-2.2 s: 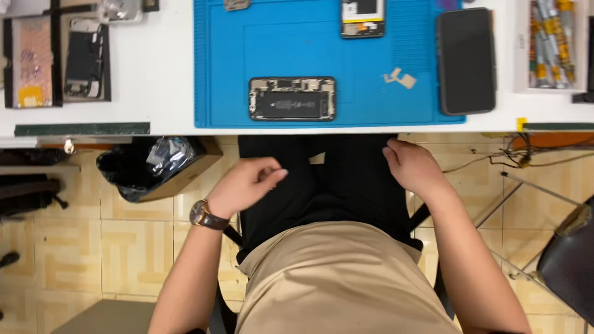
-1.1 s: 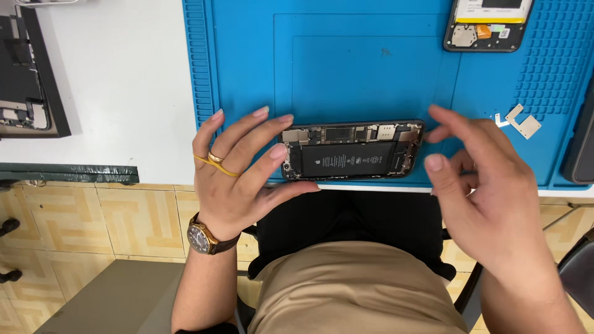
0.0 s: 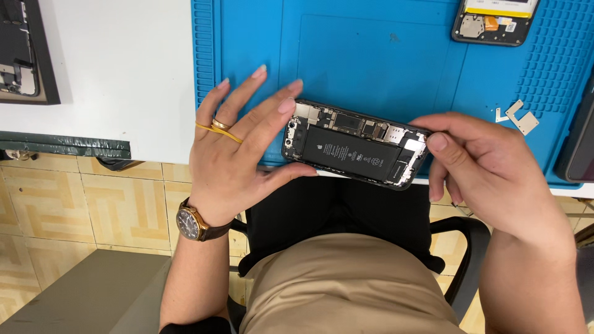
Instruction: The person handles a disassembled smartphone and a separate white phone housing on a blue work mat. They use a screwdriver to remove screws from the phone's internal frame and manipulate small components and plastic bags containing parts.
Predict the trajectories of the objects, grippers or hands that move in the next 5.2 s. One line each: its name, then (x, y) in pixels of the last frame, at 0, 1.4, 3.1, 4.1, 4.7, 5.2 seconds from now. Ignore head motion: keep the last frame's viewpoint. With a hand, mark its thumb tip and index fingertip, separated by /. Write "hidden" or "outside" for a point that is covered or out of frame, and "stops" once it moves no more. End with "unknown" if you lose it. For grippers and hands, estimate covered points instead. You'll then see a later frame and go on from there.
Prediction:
opened iPhone with black battery: (356, 145) (343, 88) stops
white phone housing: hidden outside (268, 81) (336, 108) (361, 122) (313, 121)
shallow black cardboard tray: hidden outside outside outside (155, 25) (134, 61)
small zip bag with SIM tray: hidden hidden hidden outside (181, 48) (302, 18)
crinkled clear plastic bag: hidden outside (283, 65) (329, 99) (355, 115) (314, 112)
black flex cable: hidden hidden hidden (336, 105) (355, 124) (318, 120)
left hand: (322, 171)/(295, 107) outside (318, 237)/(272, 114) outside (155, 118)/(154, 123) (190, 77)/outside
right hand: (433, 142)/(411, 132) (427, 155)/(420, 157) (314, 83)/(305, 33) (351, 114)/(337, 72) (376, 131)/(367, 83) (334, 132)/(325, 85)

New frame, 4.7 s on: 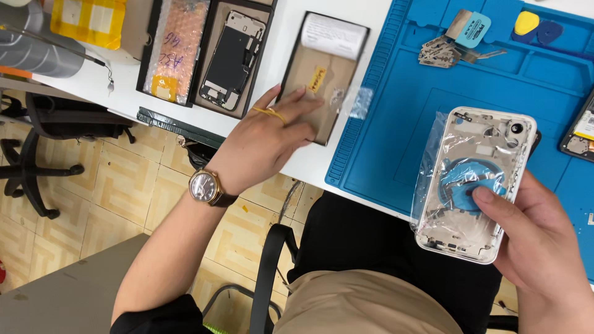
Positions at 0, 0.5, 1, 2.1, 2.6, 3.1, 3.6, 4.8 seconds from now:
white phone housing: (475, 185) (443, 173) (463, 171) (535, 202) (524, 159) (537, 173) (529, 172) (484, 188)
shallow black cardboard tray: (320, 79) (316, 102) stops
curled white paper receipt: (334, 37) (328, 68) (355, 18) hidden hidden hidden hidden hidden
small zip bag with SIM tray: (353, 101) (456, 106) stops
crinkled clear plastic bag: (459, 178) (424, 167) (445, 165) (514, 194) (414, 97) (421, 100) stops
black flex cable: (459, 186) (426, 175) (445, 169) hidden (497, 159) (527, 178) hidden (401, 105)
left hand: (308, 140)/(305, 144) (343, 120)/(340, 54) (345, 16)/outside (435, 113)/(424, 81) (399, 101)/(394, 57) (526, 185)/(539, 173) (515, 155)/(507, 156) (428, 203)/(432, 184)
right hand: (481, 195)/(476, 156) (446, 187)/(442, 150) (465, 187)/(463, 149) (532, 226)/(550, 188) (522, 185)/(516, 145) (522, 206)/(527, 157) (527, 203)/(516, 164) (510, 225)/(498, 179)

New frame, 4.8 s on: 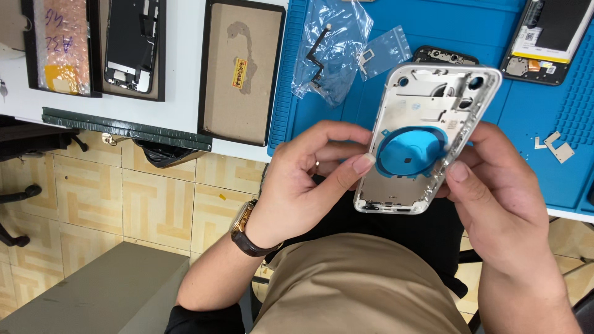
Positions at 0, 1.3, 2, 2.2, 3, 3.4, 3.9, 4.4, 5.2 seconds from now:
white phone housing: (425, 139) (469, 113) (496, 142) (504, 174) (521, 279) (513, 295) (490, 295) (485, 304) (479, 103)
left hand: (367, 167)/(370, 144) (385, 166)/(396, 116) (394, 199)/(407, 152) (395, 210)/(415, 174) (400, 229)/(433, 224) (415, 269)/(435, 243) (414, 294)/(432, 279) (413, 306)/(439, 299) (393, 165)/(359, 50)
right hand: (455, 174)/(441, 127) (493, 172)/(502, 125) (522, 210)/(524, 156) (534, 226)/(535, 191) outside/(545, 220) (560, 265)/(492, 229) outside/(497, 261) (546, 312)/(487, 258) (545, 172)/outside

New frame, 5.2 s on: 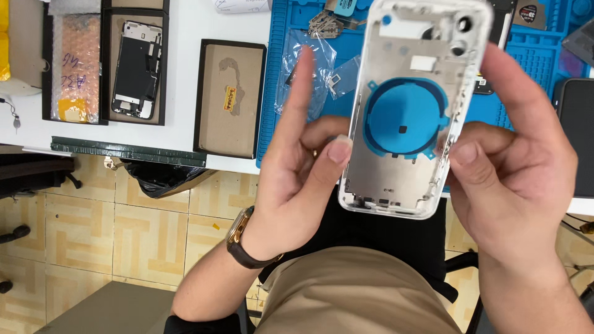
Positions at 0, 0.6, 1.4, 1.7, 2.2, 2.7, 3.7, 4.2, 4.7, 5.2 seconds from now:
white phone housing: (414, 107) (407, 105) (230, 106) stops
left hand: (344, 151)/(313, 69) (308, 156)/(307, 119) (191, 113)/(202, 103) (201, 113)/(193, 100) (287, 205)/(293, 191) (325, 155)/(325, 149) (325, 147)/(324, 143) (327, 150)/(325, 147) (384, 171)/(359, 137) (374, 177)/(360, 144)
right hand: (461, 151)/(495, 65) (449, 173)/(466, 119) (458, 169)/(437, 157) (451, 190)/(436, 179) (395, 210)/(405, 191) (384, 182)/(384, 172) (406, 197)/(403, 191) (401, 170)/(393, 154) (466, 191)/(435, 149) (415, 146)/(406, 143)

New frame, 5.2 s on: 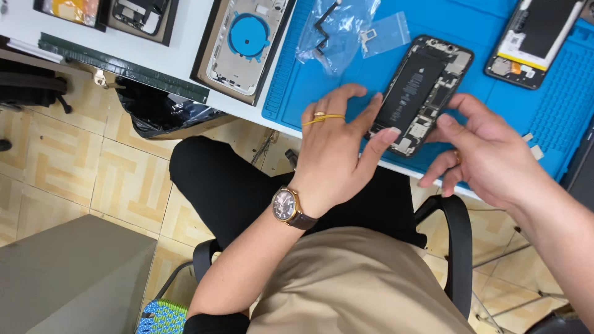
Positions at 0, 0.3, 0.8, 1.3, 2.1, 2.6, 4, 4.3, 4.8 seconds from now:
opened iPhone with black battery: (420, 95) (425, 101) (424, 102) (411, 99) (395, 96) (384, 100) (412, 89) (406, 91) (406, 93)
opened phone with yellow-striped battery: (536, 32) (536, 32) (536, 32) (536, 32) outside outside hidden hidden hidden
black smartphone in dark case: (581, 176) (581, 176) (581, 176) (581, 176) (581, 176) (581, 176) (581, 176) outside outside
left hand: (391, 137)/(380, 103) (389, 146)/(377, 98) (395, 145)/(382, 93) (400, 145)/(373, 82) (377, 142)/(369, 75) (367, 143)/(367, 78) (394, 128)/(384, 68) (390, 128)/(377, 67) (385, 127)/(374, 72)
right hand: (438, 120)/(428, 116) (438, 126)/(435, 126) (437, 127)/(422, 120) (447, 131)/(418, 120) (512, 7)/outside outside outside (551, 164)/outside outside

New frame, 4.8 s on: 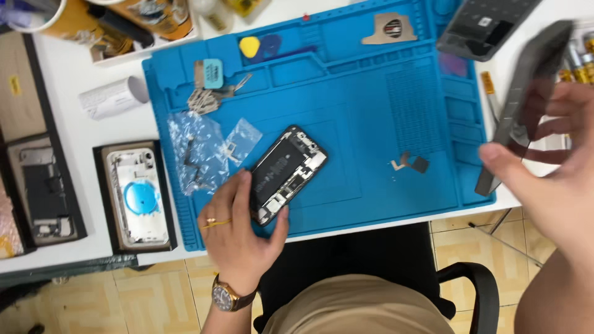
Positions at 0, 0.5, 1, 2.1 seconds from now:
black smartphone in dark case: (524, 104) (486, 118) hidden (252, 5)
left hand: (285, 209)/(248, 178) (165, 101)/(135, 70) (207, 122)/(196, 104) (193, 213)/(200, 199)
right hand: (483, 149)/(542, 95) (517, 112)/(497, 76) outside unknown

